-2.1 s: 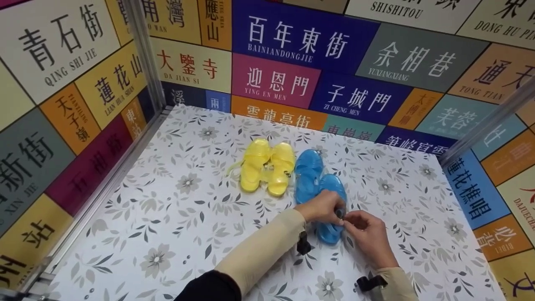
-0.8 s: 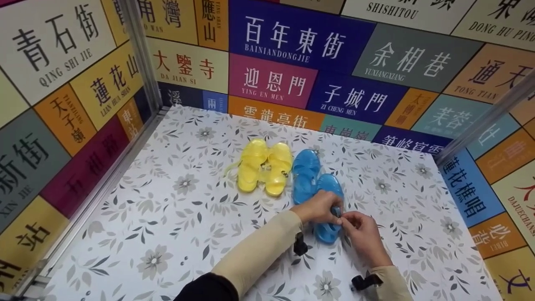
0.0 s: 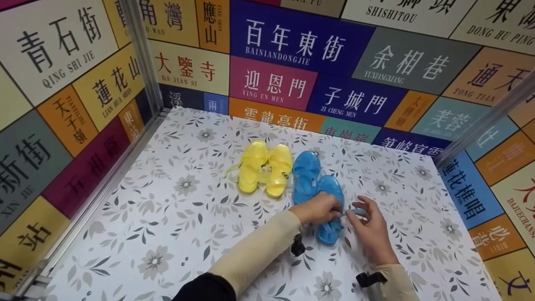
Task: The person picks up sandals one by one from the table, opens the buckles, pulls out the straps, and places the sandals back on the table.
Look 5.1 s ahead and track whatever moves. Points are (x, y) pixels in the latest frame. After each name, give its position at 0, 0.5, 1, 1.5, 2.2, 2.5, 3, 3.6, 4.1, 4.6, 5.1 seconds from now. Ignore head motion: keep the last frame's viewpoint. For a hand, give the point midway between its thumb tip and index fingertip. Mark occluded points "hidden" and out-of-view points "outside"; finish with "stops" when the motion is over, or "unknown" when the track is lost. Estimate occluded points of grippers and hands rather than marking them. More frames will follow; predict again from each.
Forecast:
right hand: (357, 200) (340, 210) stops

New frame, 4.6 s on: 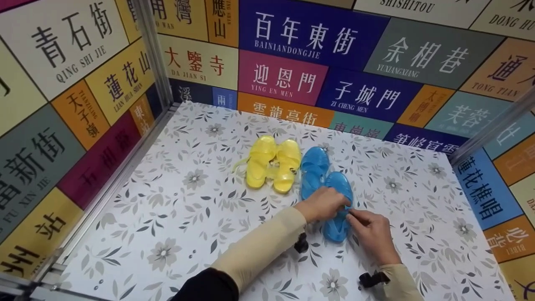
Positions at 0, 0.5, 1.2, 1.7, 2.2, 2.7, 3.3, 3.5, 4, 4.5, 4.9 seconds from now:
left hand: (349, 204) (358, 208) (354, 207) (357, 209) (357, 210) (357, 207) (354, 204) (353, 203) (348, 201) (347, 204) (333, 211)

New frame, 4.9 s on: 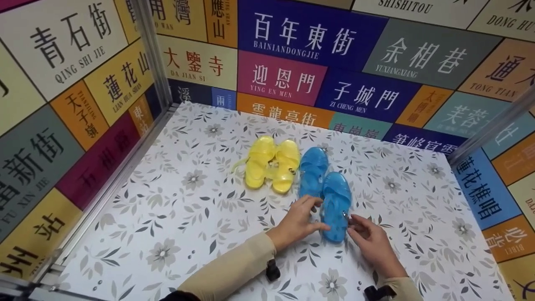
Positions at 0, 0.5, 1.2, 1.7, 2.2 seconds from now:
blue plastic sandal: (336, 207) (337, 206) (344, 194) (344, 183) (341, 180)
left hand: (332, 211) (335, 222) (342, 202) (344, 198) (342, 193)
right hand: (353, 217) (349, 224) (353, 210) (358, 199) (355, 194)

